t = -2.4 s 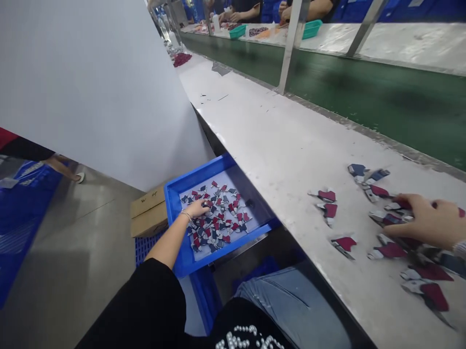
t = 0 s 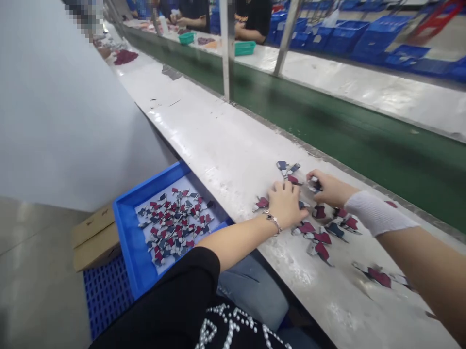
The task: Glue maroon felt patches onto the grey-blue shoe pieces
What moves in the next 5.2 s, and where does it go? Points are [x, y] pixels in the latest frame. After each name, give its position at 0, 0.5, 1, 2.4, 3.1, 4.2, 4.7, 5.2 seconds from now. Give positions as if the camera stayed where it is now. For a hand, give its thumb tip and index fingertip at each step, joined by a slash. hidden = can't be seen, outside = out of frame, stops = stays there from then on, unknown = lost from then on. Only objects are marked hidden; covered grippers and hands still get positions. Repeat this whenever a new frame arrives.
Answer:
handful of maroon-patched shoe pieces: [290, 202] [244, 180] [168, 222] hidden hidden hidden hidden hidden
handful of maroon-patched shoe pieces: [315, 189] [245, 208] [189, 224] hidden hidden hidden hidden hidden
handful of maroon-patched shoe pieces: hidden hidden hidden [317, 234] [305, 218] [316, 191] [160, 204] [156, 225]
handful of maroon-patched shoe pieces: hidden hidden hidden hidden [334, 218] hidden [187, 206] [186, 204]
left hand: [307, 210]/[295, 193] [240, 191]/[237, 179] [175, 218]/[167, 209] [287, 240]/[305, 208] [328, 247]/[330, 220] [322, 199]/[325, 186] [169, 201]/[168, 196] [166, 219]/[155, 213]

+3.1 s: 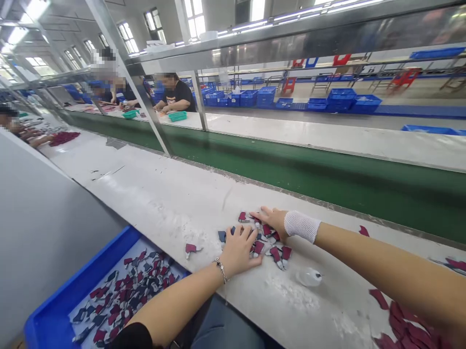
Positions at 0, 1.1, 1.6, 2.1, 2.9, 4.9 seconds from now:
handful of maroon-patched shoe pieces: [242, 238] [244, 212] [103, 289] [99, 326] hidden hidden
handful of maroon-patched shoe pieces: [267, 228] hidden [135, 276] [141, 274] hidden hidden
left hand: [263, 257]/[259, 232] [248, 217]/[248, 205] [114, 279]/[114, 274] [115, 307]/[100, 307] [201, 270]/[197, 238] unknown

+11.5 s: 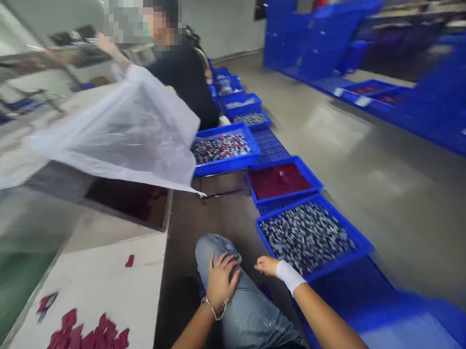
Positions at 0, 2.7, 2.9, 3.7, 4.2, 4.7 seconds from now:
bunch of grey-blue shoe pieces: hidden [291, 247] [292, 248] [308, 220] [280, 207] [181, 288]
left hand: [240, 271]/[242, 266] [291, 233]/[296, 240] [291, 234]/[296, 241] [304, 206]/[315, 213] [266, 198]/[281, 197] [139, 332]/[157, 293]

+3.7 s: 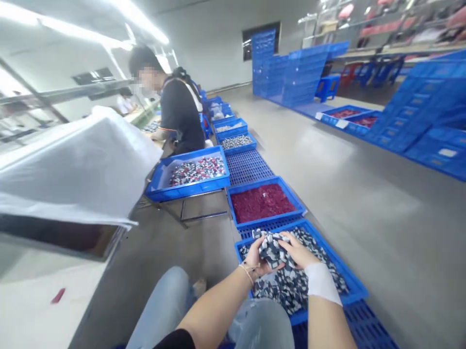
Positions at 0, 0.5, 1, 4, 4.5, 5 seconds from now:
bunch of grey-blue shoe pieces: [272, 250] [232, 237] [76, 346] hidden hidden hidden
single grey-blue shoe piece: hidden hidden hidden [165, 297] hidden outside
left hand: [264, 235]/[277, 243] [213, 227]/[228, 227] outside [182, 294]/[182, 269] unknown
right hand: [278, 240]/[279, 235] [230, 223]/[231, 216] outside/[66, 318] unknown

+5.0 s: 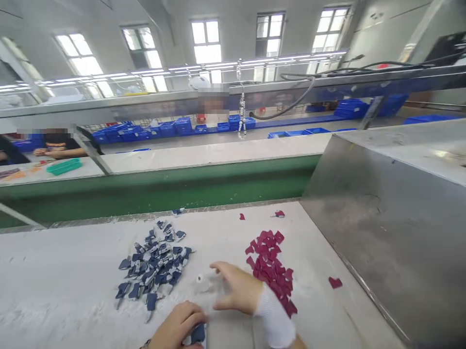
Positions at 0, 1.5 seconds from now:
small white glue bottle: [205, 285] [246, 251]
single grey-blue shoe piece: [197, 334] [196, 312]
left hand: outside/[210, 325] [185, 259]/[186, 243]
right hand: [215, 309]/[212, 272] [236, 249]/[236, 245]

